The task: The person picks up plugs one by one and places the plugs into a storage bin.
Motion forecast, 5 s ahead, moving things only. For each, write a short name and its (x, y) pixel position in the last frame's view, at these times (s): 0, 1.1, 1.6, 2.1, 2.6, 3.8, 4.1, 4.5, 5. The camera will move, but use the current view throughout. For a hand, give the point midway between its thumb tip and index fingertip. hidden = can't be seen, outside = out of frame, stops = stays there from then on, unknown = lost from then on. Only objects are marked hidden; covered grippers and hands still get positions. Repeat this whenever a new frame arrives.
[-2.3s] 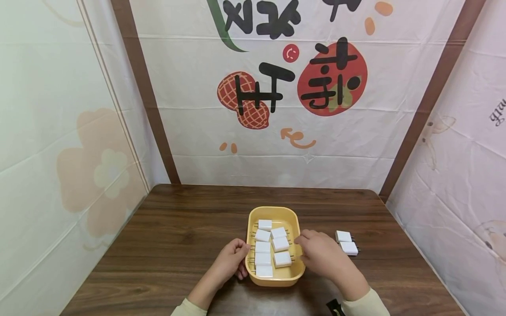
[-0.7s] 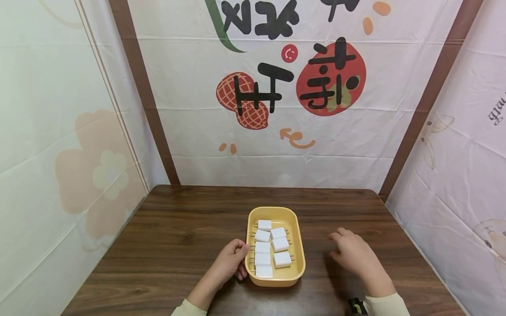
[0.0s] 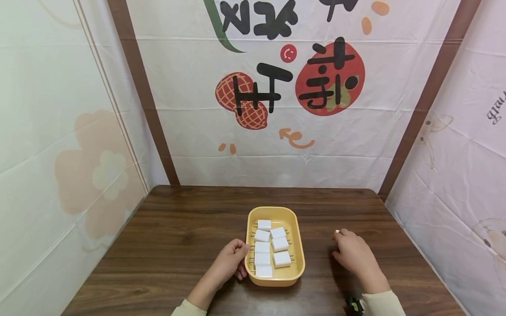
white plug adapter: hidden (342, 248) (345, 249) (345, 249) (341, 248) (325, 245) (318, 244) (308, 245) (300, 249)
right hand: (323, 246) (331, 246) (333, 247) (332, 248) (327, 246) (312, 244) (305, 243) (295, 244) (287, 247)

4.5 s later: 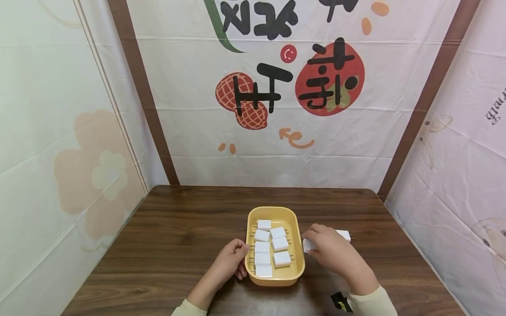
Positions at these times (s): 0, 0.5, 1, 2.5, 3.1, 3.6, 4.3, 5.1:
white plug adapter: (308, 245) (300, 248) (290, 253) (281, 263) (281, 267) stops
right hand: (295, 244) (287, 247) (278, 251) (268, 264) (268, 271) (270, 272) stops

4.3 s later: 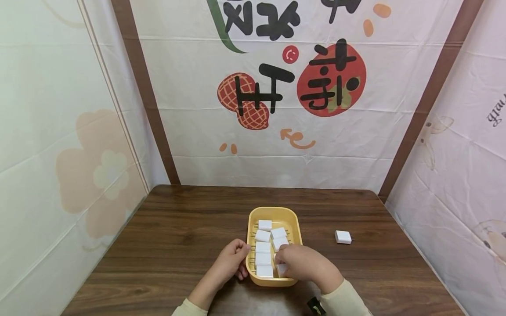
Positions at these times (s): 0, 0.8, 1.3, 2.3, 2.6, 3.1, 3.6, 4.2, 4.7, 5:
right hand: (272, 272) (274, 269) (271, 267) (269, 266) (269, 266) (271, 264) (271, 263) (279, 252) (299, 242) (305, 241)

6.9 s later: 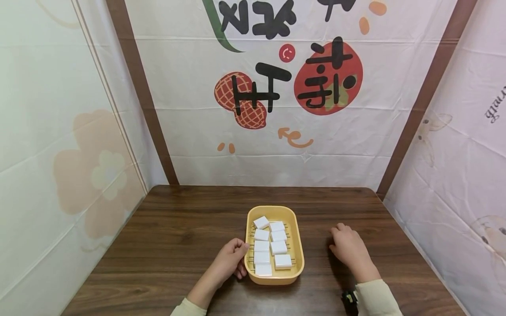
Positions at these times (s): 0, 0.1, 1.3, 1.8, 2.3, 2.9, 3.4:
white plug adapter: hidden hidden (338, 237) (338, 237) (336, 235) (333, 234) (328, 234)
right hand: (320, 238) (321, 238) (330, 236) (330, 235) (327, 234) (323, 232) (319, 232)

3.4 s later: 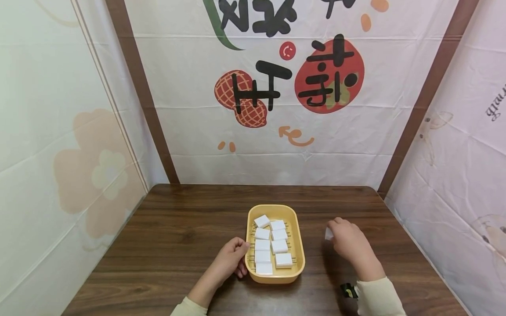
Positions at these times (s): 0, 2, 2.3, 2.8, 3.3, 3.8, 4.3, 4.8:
white plug adapter: (329, 233) (303, 242) (299, 243) (293, 246) (287, 250) (285, 255) (284, 261) (283, 265)
right hand: (320, 232) (292, 242) (289, 242) (281, 245) (277, 250) (274, 254) (271, 263) (271, 268)

